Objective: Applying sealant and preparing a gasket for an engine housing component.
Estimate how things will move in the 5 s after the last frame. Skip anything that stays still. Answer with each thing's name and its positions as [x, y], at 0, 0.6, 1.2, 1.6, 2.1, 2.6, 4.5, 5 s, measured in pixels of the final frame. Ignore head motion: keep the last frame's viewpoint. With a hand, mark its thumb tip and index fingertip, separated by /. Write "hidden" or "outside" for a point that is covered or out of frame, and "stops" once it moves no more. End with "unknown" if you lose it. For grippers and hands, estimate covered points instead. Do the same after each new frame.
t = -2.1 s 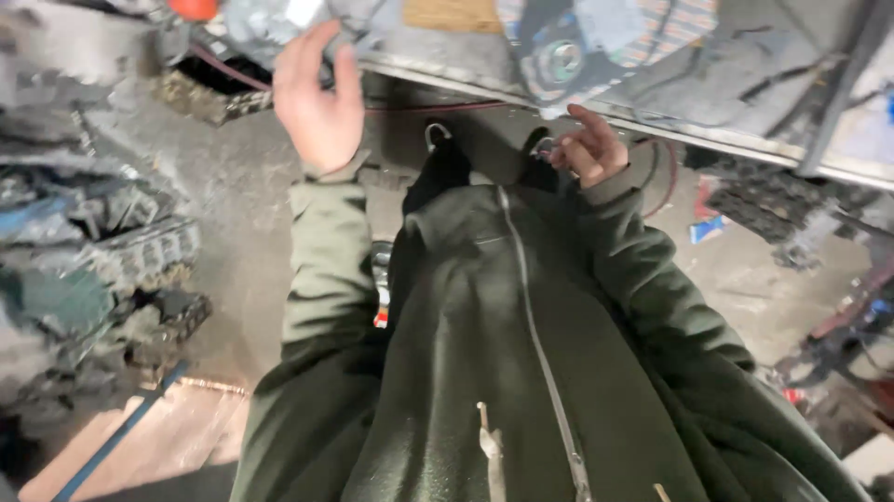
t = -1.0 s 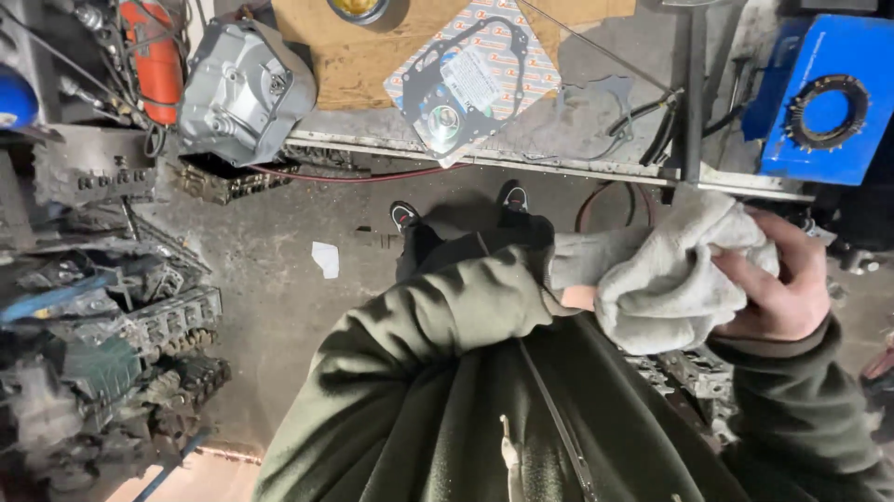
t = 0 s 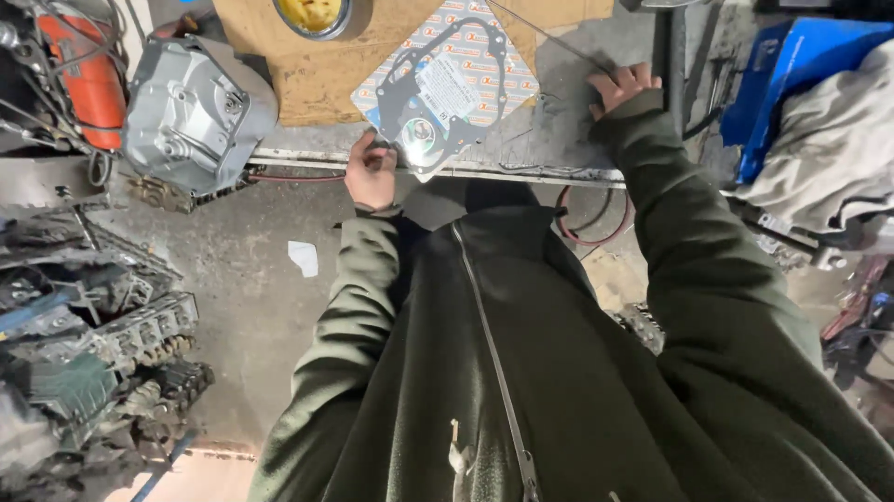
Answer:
large dark gray gasket: [440, 92] [457, 85] [450, 89] [442, 84] [422, 83] [425, 85] [461, 86] outside
small thin gray gasket: [576, 128] [501, 149] [476, 141] [470, 137] [458, 152] [457, 143] [493, 141] [504, 109]
left hand: [390, 154]/[369, 133] [403, 150]/[396, 143] [429, 137]/[415, 130] [429, 146]/[410, 137] [425, 150]/[403, 138] [428, 149]/[402, 131] [468, 77]/[476, 73] outside
right hand: [594, 105]/[595, 69] [540, 109]/[532, 97] [516, 84]/[534, 44] [538, 116]/[542, 96] [512, 131]/[517, 123] [513, 119]/[496, 116] [518, 111]/[513, 99] [627, 97]/[555, 20]

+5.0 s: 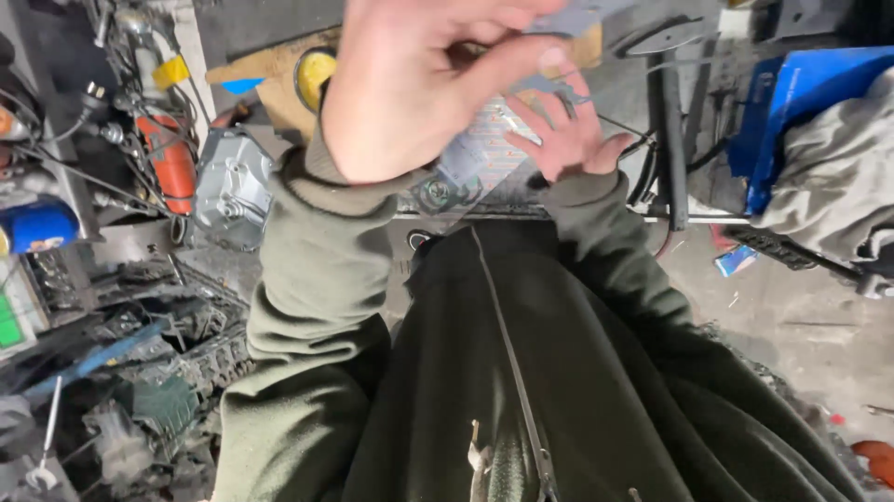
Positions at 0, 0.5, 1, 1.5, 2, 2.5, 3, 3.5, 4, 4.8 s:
plastic gasket kit bag with printed card: [482, 153] [482, 153] [482, 153] [482, 153] [446, 140] [467, 139] [507, 131] [559, 126] [384, 250] [90, 416]
large dark gray gasket: [573, 28] [589, 61] [650, 59] [580, 64] [562, 64] [570, 84] [590, 89] [606, 91] [551, 86] [428, 84]
small thin gray gasket: [522, 157] [531, 114] [590, 119] [526, 135] [476, 82] hidden hidden hidden hidden hidden
left hand: [551, 65]/[550, 25] [455, 107]/[435, 53] [507, 156]/[500, 118] [474, 146]/[477, 123] [484, 113]/[491, 104] [483, 123]/[494, 111] [499, 130]/[503, 122] [508, 115]/[510, 107] [446, 142]/[447, 132] [402, 163]/[399, 158]
right hand: [640, 136]/[566, 68] [622, 62]/outside [732, 131]/[672, 22] [570, 85]/[526, 54] [535, 86]/[525, 68] [603, 62]/[591, 52] [611, 79]/[614, 62] [615, 111]/[608, 82] [542, 141]/[533, 118] [487, 144]/[497, 131]

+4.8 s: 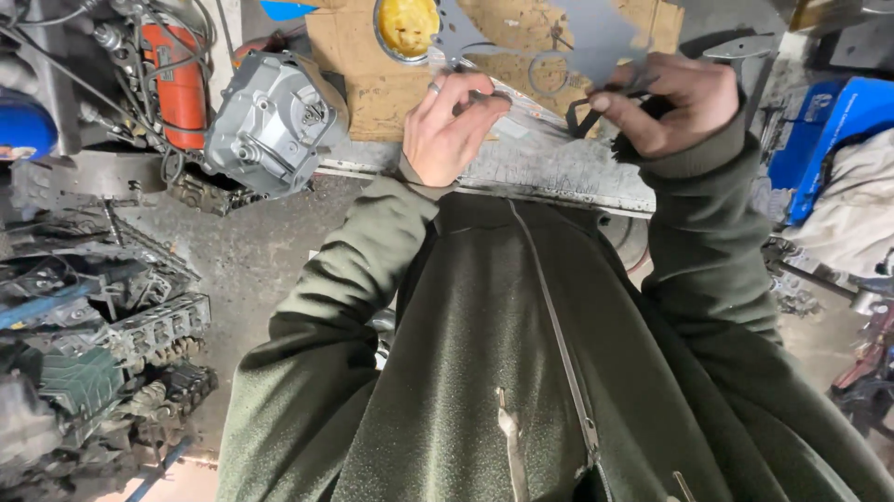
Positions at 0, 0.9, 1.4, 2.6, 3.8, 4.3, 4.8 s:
plastic gasket kit bag with printed card: [517, 112] [538, 66] [548, 65] [546, 55] [528, 65] [518, 68] [498, 73]
large dark gray gasket: [552, 35] [546, 13] [561, 24] [562, 19] [538, 26] [534, 33] [530, 41]
left hand: [498, 115]/[501, 106] [457, 55]/[435, 4] [456, 52]/[456, 4] [464, 41]/[469, 64] [443, 56]/[445, 84] [449, 65]/[462, 81] [474, 68]/[468, 53]
right hand: [597, 104]/[608, 94] [597, 70]/[604, 62] [575, 65]/outside [611, 48]/[625, 5] [581, 29]/[588, 27] unknown

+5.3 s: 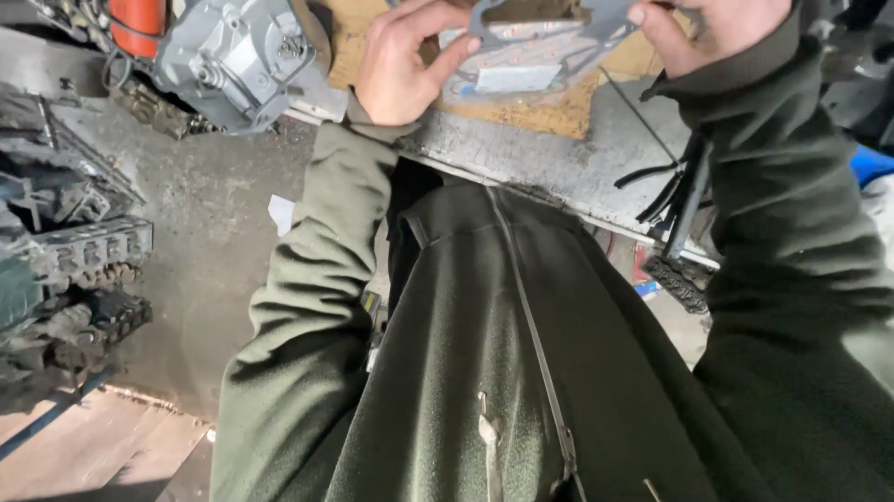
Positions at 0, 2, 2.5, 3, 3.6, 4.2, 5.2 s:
plastic gasket kit bag with printed card: [528, 63] [547, 61] [551, 52] [546, 56] [554, 38] [574, 33] [489, 46]
large dark gray gasket: [548, 21] [557, 44] [556, 33] [549, 37] hidden hidden hidden
left hand: [480, 50]/[473, 29] [492, 48]/[486, 33] [488, 48]/[481, 35] [484, 44]/[478, 33] [494, 66]/outside [395, 91]/outside [408, 17]/[410, 20]

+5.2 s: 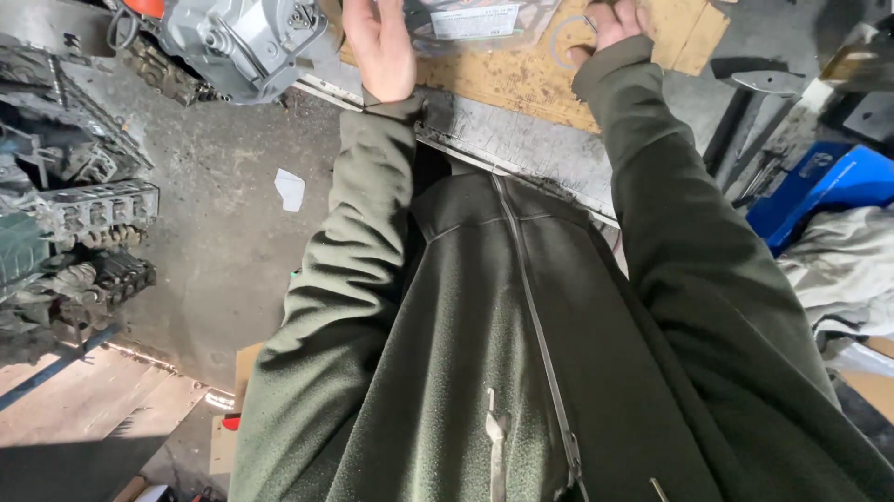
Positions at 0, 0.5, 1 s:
left hand: outside [439, 10]/outside [381, 9]/[375, 7]
right hand: [575, 50]/[591, 11] [609, 20]/[605, 11] [566, 42]/[569, 29]

